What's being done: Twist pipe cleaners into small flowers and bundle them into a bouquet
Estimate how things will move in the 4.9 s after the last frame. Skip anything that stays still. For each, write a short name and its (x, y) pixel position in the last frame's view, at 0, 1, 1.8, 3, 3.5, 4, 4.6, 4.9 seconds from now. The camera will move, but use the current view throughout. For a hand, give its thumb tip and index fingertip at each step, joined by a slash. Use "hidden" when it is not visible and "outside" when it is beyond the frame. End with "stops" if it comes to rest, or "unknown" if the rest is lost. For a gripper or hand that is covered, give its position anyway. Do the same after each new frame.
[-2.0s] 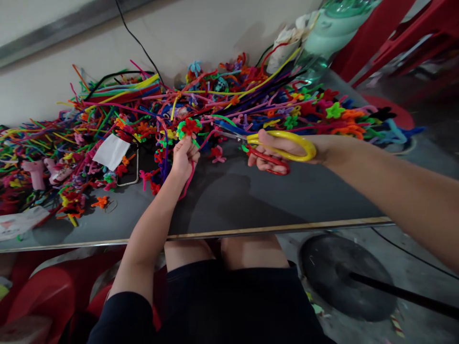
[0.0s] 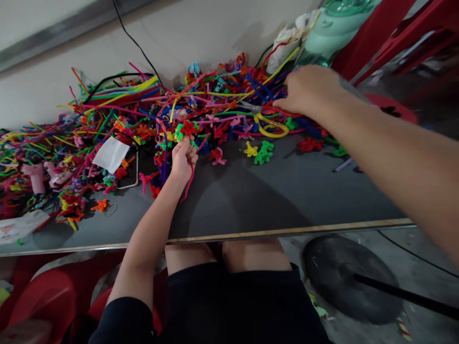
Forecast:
green, yellow and red pipe cleaner bouquet: (186, 132) (197, 136) (212, 142) (210, 157) (206, 145) (214, 148) (207, 136) (219, 150)
pink pipe cleaner: (189, 181) (213, 147) (222, 148) hidden (257, 148) (238, 150) (216, 152) (216, 151)
left hand: (187, 131)/(191, 141) (204, 137)/(202, 145) (213, 148)/(210, 149) (200, 158)/(205, 160) (199, 153)/(202, 157) (213, 154)/(213, 165) (206, 144)/(208, 150) (222, 155)/(211, 168)
right hand: (260, 106)/(277, 95) (213, 149)/(209, 152) (215, 149)/(218, 155) (204, 146)/(201, 146) (213, 153)/(211, 158) (219, 153)/(219, 157) (219, 148)/(220, 155) (219, 154)/(221, 161)

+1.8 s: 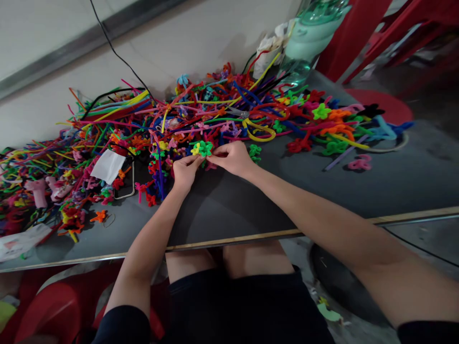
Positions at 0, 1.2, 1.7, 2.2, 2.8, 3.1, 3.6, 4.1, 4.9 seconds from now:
green, yellow and red pipe cleaner bouquet: (202, 150) (202, 164) (198, 153) (205, 156) (197, 145) (209, 158) (227, 170) (199, 148) (213, 157)
pink pipe cleaner: (213, 156) hidden (245, 154) (227, 156) (207, 159) (207, 159) (207, 158) (207, 157) hidden
left hand: (204, 156)/(202, 156) (193, 166)/(198, 167) (191, 161)/(195, 164) (205, 161)/(206, 172) (197, 152)/(199, 158) (211, 162)/(202, 175) (221, 176)/(216, 181) (196, 152)/(200, 161) (211, 162)/(209, 174)
right hand: (206, 157)/(209, 162) (195, 155)/(192, 155) (204, 161)/(203, 165) (208, 161)/(210, 164) (208, 156)/(211, 163) (208, 162)/(213, 168) (218, 160)/(218, 164) (209, 158)/(206, 158) (209, 162)/(215, 168)

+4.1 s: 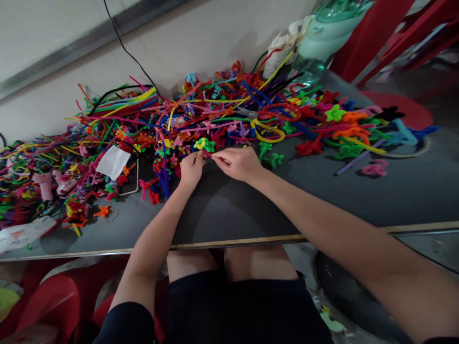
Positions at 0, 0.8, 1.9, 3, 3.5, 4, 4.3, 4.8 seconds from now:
green, yellow and red pipe cleaner bouquet: (204, 146) (219, 156) (205, 146) (203, 146) (195, 144) stops
pink pipe cleaner: (213, 156) hidden (223, 150) (220, 154) (213, 148) (230, 148) (230, 150) (226, 138)
left hand: (201, 150)/(205, 160) (217, 160)/(214, 173) (208, 151)/(205, 156) (204, 150)/(204, 156) (198, 148)/(196, 153) (199, 148)/(197, 153) (204, 152)/(198, 155) (202, 151)/(196, 153)
right hand: (214, 157)/(212, 157) (215, 160)/(220, 168) (218, 151)/(218, 153) (212, 155)/(214, 160) (223, 158)/(211, 157) unknown

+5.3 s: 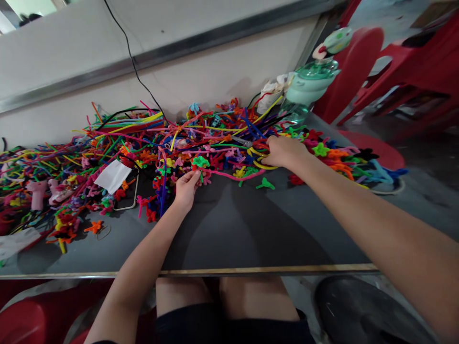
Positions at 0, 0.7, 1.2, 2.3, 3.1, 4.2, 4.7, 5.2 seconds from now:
green, yellow and red pipe cleaner bouquet: (200, 164) (199, 164) (199, 164) (204, 167) (209, 167) (215, 172) stops
pink pipe cleaner: (235, 178) (235, 168) (231, 171) (214, 135) hidden hidden hidden hidden
scissors with yellow and red handles: (261, 156) (278, 160) (243, 177) (237, 181) (262, 169) (267, 174) stops
left hand: (203, 170)/(201, 175) (200, 168)/(199, 174) (200, 170)/(198, 174) (204, 172)/(203, 176) (209, 174)/(207, 177) (215, 179)/(213, 184) stops
right hand: (263, 161)/(267, 148) (269, 158)/(287, 157) (236, 178)/(241, 167) (232, 181)/(236, 172) (259, 171)/(264, 166) (212, 182)/(213, 182) (217, 178)/(216, 178) (213, 177)/(211, 176)

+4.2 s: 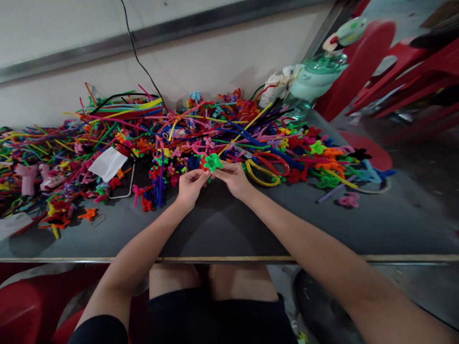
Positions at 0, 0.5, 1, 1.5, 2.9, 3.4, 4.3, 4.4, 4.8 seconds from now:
left hand: (212, 170)/(210, 176) (210, 169)/(208, 172) (211, 172)/(207, 174) (205, 166)/(203, 174) (213, 169)/(205, 174) (214, 171)/(207, 177) (208, 167)/(206, 174) (203, 165)/(205, 169) (210, 173)/(215, 156)

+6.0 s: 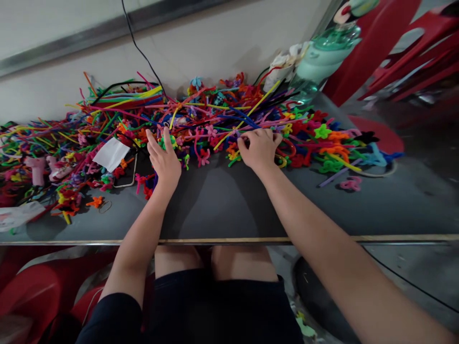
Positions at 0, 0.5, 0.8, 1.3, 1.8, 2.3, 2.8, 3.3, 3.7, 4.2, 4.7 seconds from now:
dark blue pipe cleaner: hidden (159, 162) (155, 148) (98, 107) (254, 144) (214, 152) (217, 151) (220, 153) (215, 151) (214, 152) (210, 148)
left hand: (174, 148)/(164, 130) (160, 149)/(154, 136) (156, 155)/(154, 152) (110, 133)/(110, 133) (217, 158)/(217, 162) (208, 147)/(210, 155) (213, 156)/(215, 159) (216, 160)/(215, 159) (211, 155)/(215, 158) (215, 158)/(214, 154) (204, 150)/(206, 146)
right hand: (240, 139)/(241, 140) (256, 129)/(251, 136) (254, 130)/(248, 137) (252, 128)/(249, 126) (216, 158)/(209, 147) (215, 157)/(214, 152) (223, 149)/(214, 147) (223, 149)/(217, 148) (222, 148)/(215, 148) (216, 155)/(212, 154) (216, 154)/(212, 154)

